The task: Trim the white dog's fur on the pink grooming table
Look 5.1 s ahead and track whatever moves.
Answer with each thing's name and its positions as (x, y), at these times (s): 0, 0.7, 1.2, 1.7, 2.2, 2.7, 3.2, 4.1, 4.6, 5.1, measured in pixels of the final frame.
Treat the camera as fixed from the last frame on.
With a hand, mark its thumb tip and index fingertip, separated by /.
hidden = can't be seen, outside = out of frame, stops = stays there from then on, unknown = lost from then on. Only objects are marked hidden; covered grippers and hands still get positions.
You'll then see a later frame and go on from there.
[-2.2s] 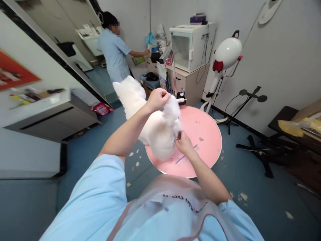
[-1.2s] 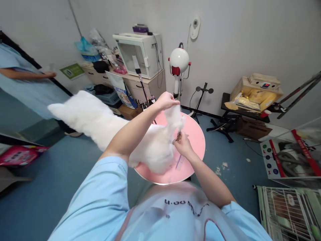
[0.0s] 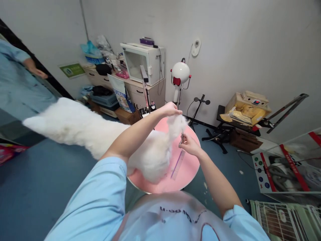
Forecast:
white fluffy dog: (115, 137) (118, 138) (118, 137) (116, 135) (133, 133) (143, 134) (148, 134) (145, 133) (152, 133) (160, 136)
metal grooming scissors: (182, 137) (174, 149) (172, 147) (171, 148) (172, 144) (172, 145) (159, 142) (160, 146) (167, 146) (174, 149)
left hand: (182, 114)/(175, 114) (180, 111)/(175, 113) (180, 111)/(174, 113) (179, 110)/(173, 112) (172, 113)/(166, 116) (159, 118)/(155, 125) (156, 131)/(147, 144) (147, 143)/(140, 155) (163, 148)/(158, 156) (174, 133)/(169, 142)
right hand: (179, 146)/(181, 141) (169, 153)/(173, 148) (168, 152)/(172, 147) (168, 149)/(173, 145) (168, 149)/(170, 143) (171, 150)/(170, 146) (169, 152)/(165, 147) (168, 150)/(164, 148) (172, 156)/(168, 151) (176, 151)/(173, 148)

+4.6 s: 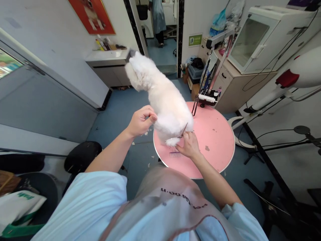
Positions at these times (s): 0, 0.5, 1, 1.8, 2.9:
white fluffy dog: (165, 99) (165, 106) (163, 105) (155, 109) (165, 109)
metal grooming scissors: (184, 131) (184, 138) (190, 135) (183, 161) (184, 162)
left hand: (158, 116)/(156, 121) (178, 116)/(171, 120) (192, 114)/(180, 115) (184, 137)/(177, 139) (173, 166)/(165, 162)
right hand: (179, 140)/(181, 134) (184, 141)/(184, 136) (184, 143)/(186, 138) (179, 166)/(183, 162) (181, 178)/(186, 172)

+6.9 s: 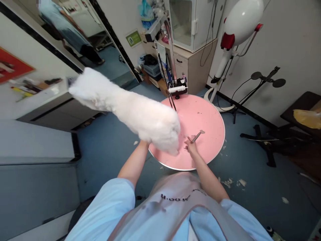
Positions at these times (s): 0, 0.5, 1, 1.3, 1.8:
white fluffy dog: hidden hidden (143, 116) (141, 114) (136, 116)
metal grooming scissors: (195, 138) (195, 132) (206, 130) (214, 130) (213, 151)
right hand: (187, 141)/(185, 140) (183, 131)/(184, 133) (191, 129)/(193, 132) (199, 125)/(199, 127) (202, 137)/(201, 138)

